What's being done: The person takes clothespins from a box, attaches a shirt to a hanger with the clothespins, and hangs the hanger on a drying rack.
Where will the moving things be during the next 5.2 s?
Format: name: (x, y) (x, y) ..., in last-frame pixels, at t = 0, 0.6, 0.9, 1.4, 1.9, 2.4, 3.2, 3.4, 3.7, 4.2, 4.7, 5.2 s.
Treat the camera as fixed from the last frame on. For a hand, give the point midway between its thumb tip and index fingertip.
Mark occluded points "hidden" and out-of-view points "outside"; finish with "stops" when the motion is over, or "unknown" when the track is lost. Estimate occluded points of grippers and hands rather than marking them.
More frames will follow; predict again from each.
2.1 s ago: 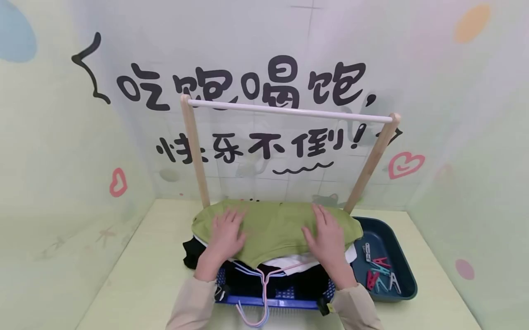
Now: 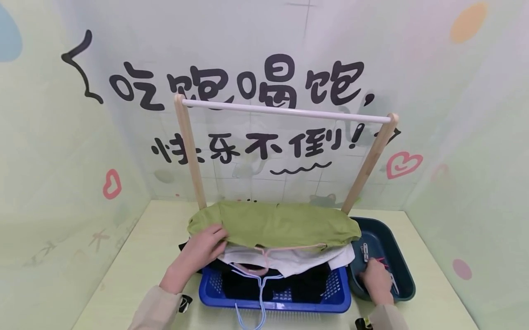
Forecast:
green T-shirt: (274, 226) (272, 223) (271, 222) (272, 223) (271, 223) (271, 223) (257, 224) (258, 225) (284, 223) (286, 223) (261, 225) (272, 223)
pink hanger: (265, 252) (272, 216) (271, 213) (271, 212) (270, 211) (270, 210) (273, 201) (274, 201) (274, 203) (276, 206) (275, 205) (272, 208)
red clothespin: hidden hidden hidden hidden (375, 261) (360, 239) (263, 221) (248, 219) (237, 220) (237, 220) (237, 216) (238, 214)
left hand: (219, 240) (220, 226) stops
right hand: (358, 271) (363, 276) (359, 274) (359, 277) (362, 260) (345, 238) (254, 220) (237, 219) (228, 221) (226, 221) (242, 223) (326, 236)

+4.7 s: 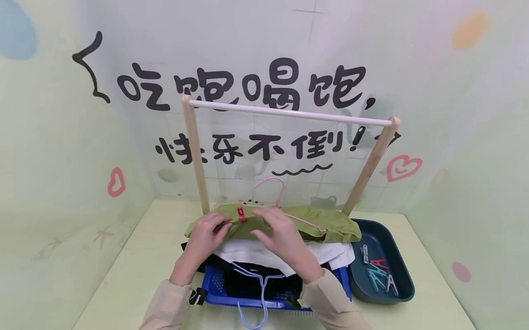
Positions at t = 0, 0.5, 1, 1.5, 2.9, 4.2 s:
green T-shirt: (264, 224) (274, 223) stops
teal clothespin: (375, 281) (375, 281) (375, 281) hidden (370, 248) (336, 228)
right hand: (246, 222) (327, 236) (369, 266) (370, 278) (365, 248) (332, 227)

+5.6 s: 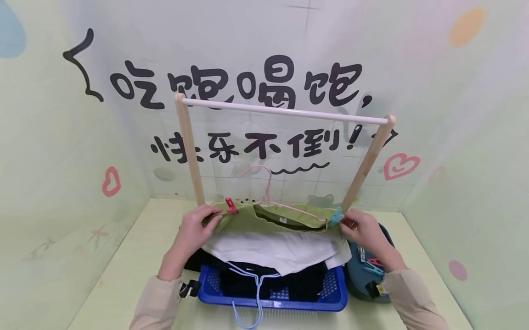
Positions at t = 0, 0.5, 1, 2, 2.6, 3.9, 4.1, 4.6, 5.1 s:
green T-shirt: (269, 222) (273, 203) (288, 194) (308, 193) stops
pink hanger: (266, 200) (268, 172) (293, 152) (320, 148) stops
red clothespin: (231, 206) (233, 179) (256, 156) (285, 148) (284, 150) (288, 145) stops
teal clothespin: (336, 218) (344, 200) (366, 189) (390, 197) (385, 201) (379, 209) stops
left hand: (215, 215) (218, 187) (240, 163) (269, 154) (268, 156) (221, 218) (214, 231) (208, 249) (208, 253)
right hand: (333, 224) (342, 208) (364, 197) (385, 207) (380, 209) (365, 256) (362, 261) (361, 265) (362, 268)

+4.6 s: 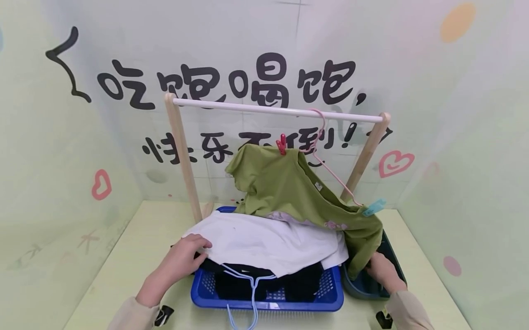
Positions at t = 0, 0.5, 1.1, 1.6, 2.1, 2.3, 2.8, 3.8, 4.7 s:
teal clothespin: hidden hidden hidden (378, 256) (387, 258) (384, 255) (347, 241) (238, 227) (206, 223)
white T-shirt: (271, 243) (271, 243) (271, 240) (271, 231) (272, 230) (271, 230) (272, 229) (261, 230) (271, 232)
light blue hanger: (254, 280) (254, 280) (254, 274) (259, 244) (262, 220) (262, 217) (261, 212) (260, 208) (261, 214)
left hand: (202, 251) (202, 255) (201, 251) (203, 235) (203, 227) (203, 226) (202, 224) (199, 226) (198, 228)
right hand: (357, 265) (358, 267) (361, 262) (370, 255) (378, 258) (376, 256) (340, 243) (238, 227) (203, 220)

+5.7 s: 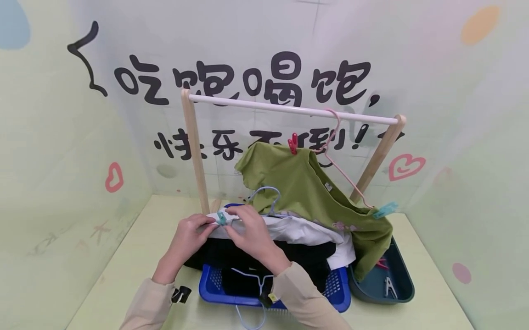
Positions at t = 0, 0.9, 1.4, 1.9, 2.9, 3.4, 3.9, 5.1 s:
grayish white clothespin: (389, 287) (389, 287) (389, 287) (389, 287) hidden hidden hidden (385, 273)
right hand: (219, 219) (308, 253) (354, 267) (386, 278) (380, 279) unknown

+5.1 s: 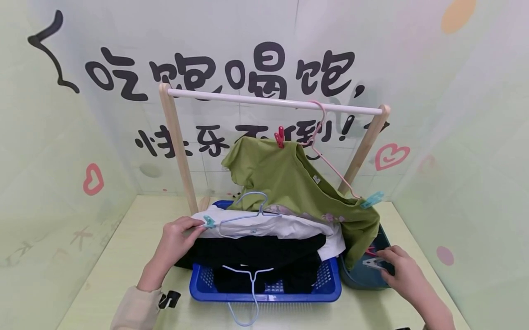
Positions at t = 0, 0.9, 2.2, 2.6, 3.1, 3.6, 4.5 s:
grayish white clothespin: (374, 263) (329, 230) (303, 219) stops
right hand: (370, 262) (322, 229) (305, 216) (305, 217) (300, 219) (303, 223) (306, 224)

